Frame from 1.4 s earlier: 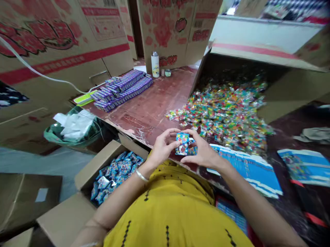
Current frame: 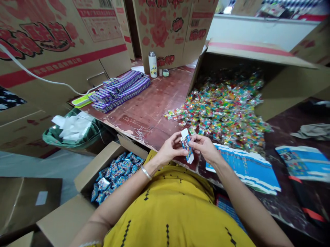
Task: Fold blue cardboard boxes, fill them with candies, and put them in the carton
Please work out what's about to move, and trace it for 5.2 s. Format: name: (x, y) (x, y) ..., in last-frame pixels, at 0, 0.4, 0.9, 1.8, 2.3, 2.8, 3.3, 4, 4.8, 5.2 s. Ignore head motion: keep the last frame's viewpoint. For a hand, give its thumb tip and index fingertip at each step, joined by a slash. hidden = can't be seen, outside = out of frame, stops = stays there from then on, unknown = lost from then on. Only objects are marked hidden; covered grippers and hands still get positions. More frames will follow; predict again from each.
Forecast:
small blue cardboard box: (187, 145) (174, 137) (182, 148) (183, 146) (179, 145) (178, 150) (175, 137) (181, 138) (181, 139) (182, 144)
wrapped colorful candy: hidden hidden hidden hidden hidden hidden (194, 129) (185, 128) hidden hidden
left hand: (190, 155)/(188, 135) (178, 142)/(174, 128) (186, 157)/(190, 145) (184, 146)/(183, 138) (181, 145)/(176, 134) (180, 145)/(180, 137) (171, 138)/(166, 131) (182, 145)/(181, 140) (184, 145)/(181, 133) (183, 143)/(175, 134)
right hand: (189, 143)/(192, 143) (198, 138)/(201, 137) (187, 157)/(187, 155) (188, 137)/(188, 140) (183, 137)/(185, 136) (183, 140)/(182, 141) (192, 133)/(193, 128) (185, 125)/(187, 127) (184, 135)/(182, 132) (183, 134)/(187, 130)

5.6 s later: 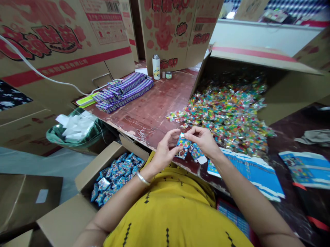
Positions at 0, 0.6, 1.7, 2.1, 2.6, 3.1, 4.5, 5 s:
small blue cardboard box: (183, 145) (136, 147) hidden hidden hidden hidden hidden hidden
small blue cardboard box: (196, 152) (195, 151) (185, 153) (184, 143) (189, 151) (185, 150) (180, 140) (185, 143)
wrapped colorful candy: hidden hidden hidden hidden hidden hidden (204, 129) (189, 135)
left hand: (184, 148)/(180, 132) (140, 152)/(144, 146) (189, 157)/(192, 146) (185, 142)/(184, 136) (189, 151)/(187, 141) (187, 149)/(182, 136) (179, 144)/(178, 140) (183, 148)/(184, 144)
right hand: (185, 135)/(187, 138) (193, 148)/(200, 144) (188, 155)/(190, 151) (188, 143)/(190, 140) (192, 141)/(193, 144) (188, 138)/(190, 138) (204, 134)/(202, 133) (191, 139)/(185, 138)

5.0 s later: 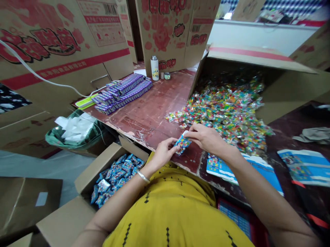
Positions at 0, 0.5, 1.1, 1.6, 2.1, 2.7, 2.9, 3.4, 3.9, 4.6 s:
small blue cardboard box: (182, 143) (184, 144) (184, 139) (187, 148) (186, 147) hidden hidden hidden hidden hidden
small blue cardboard box: hidden hidden hidden hidden hidden (215, 156) (213, 156) (196, 141) (187, 155) (187, 148)
left hand: (181, 148)/(182, 144) (184, 150)/(185, 144) (185, 147)/(180, 130) (187, 149)/(180, 136) (185, 149)/(184, 134) (144, 151)/(150, 140) (167, 154)/(171, 148) (201, 153)/(196, 135) (189, 162)/(196, 152) (191, 148)/(195, 141)
right hand: (189, 138)/(184, 138) (188, 134)/(187, 136) (191, 138)/(190, 128) (189, 137)/(193, 134) (188, 136)/(191, 140) (214, 157)/(215, 145) (210, 148)/(212, 145) (200, 130)/(199, 134) (194, 152)/(198, 153) (193, 139)/(196, 141)

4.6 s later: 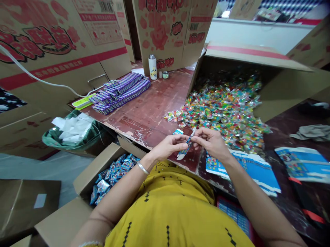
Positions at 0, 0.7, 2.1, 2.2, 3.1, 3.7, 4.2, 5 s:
small blue cardboard box: (186, 147) (182, 140) (180, 149) (180, 149) (175, 138) (183, 142) (182, 141) (181, 147)
wrapped colorful candy: hidden hidden hidden hidden (194, 124) (186, 133) hidden hidden
left hand: (190, 147)/(193, 140) (183, 143)/(183, 142) (182, 148)/(180, 132) (182, 149)/(182, 134) (174, 142)/(173, 139) (184, 150)/(181, 144) (184, 150)/(179, 132) (181, 150)/(179, 135)
right hand: (192, 138)/(195, 139) (185, 142)/(187, 140) (183, 135)/(187, 138) (183, 135)/(186, 139) (195, 127)/(195, 127) (185, 130)/(186, 132) (186, 137)/(186, 130) (183, 138)/(185, 138)

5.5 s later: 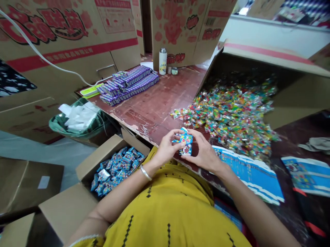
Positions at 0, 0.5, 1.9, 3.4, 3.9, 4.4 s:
small blue cardboard box: (178, 137) (178, 137) (184, 137) (190, 150) (180, 155) (171, 144)
left hand: (187, 144)/(185, 134) (142, 142)/(144, 135) (187, 141)/(190, 131) (191, 146)/(185, 135) (185, 157)/(186, 134) (172, 142)/(166, 137)
right hand: (184, 157)/(187, 133) (201, 138)/(201, 135) (191, 139)/(187, 129) (194, 137)/(198, 135) unknown

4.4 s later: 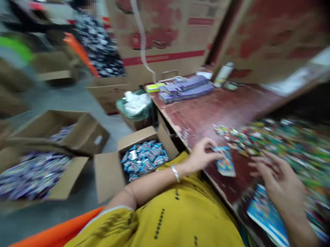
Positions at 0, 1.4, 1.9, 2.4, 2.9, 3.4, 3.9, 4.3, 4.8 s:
small blue cardboard box: (224, 161) (247, 168) (249, 176) (248, 176) (242, 170) hidden hidden hidden hidden
small blue cardboard box: hidden hidden hidden hidden hidden (275, 206) (275, 206) (286, 205) (290, 201)
left hand: (226, 159)/(218, 151) (243, 174)/(244, 163) (251, 179)/(246, 164) (245, 178)/(247, 161) (244, 171)/(241, 158) (177, 143)/(184, 139) (259, 204)/(254, 191) (260, 213)/(259, 189) (268, 205)/(263, 181)
right hand: (260, 166)/(261, 153) (260, 164)/(253, 164) (258, 169)/(257, 168) (254, 164)/(255, 168) (233, 180)/(246, 157) (272, 187)/(275, 174) (278, 206)/(278, 199) (274, 194)/(273, 186) (282, 183)/(281, 187)

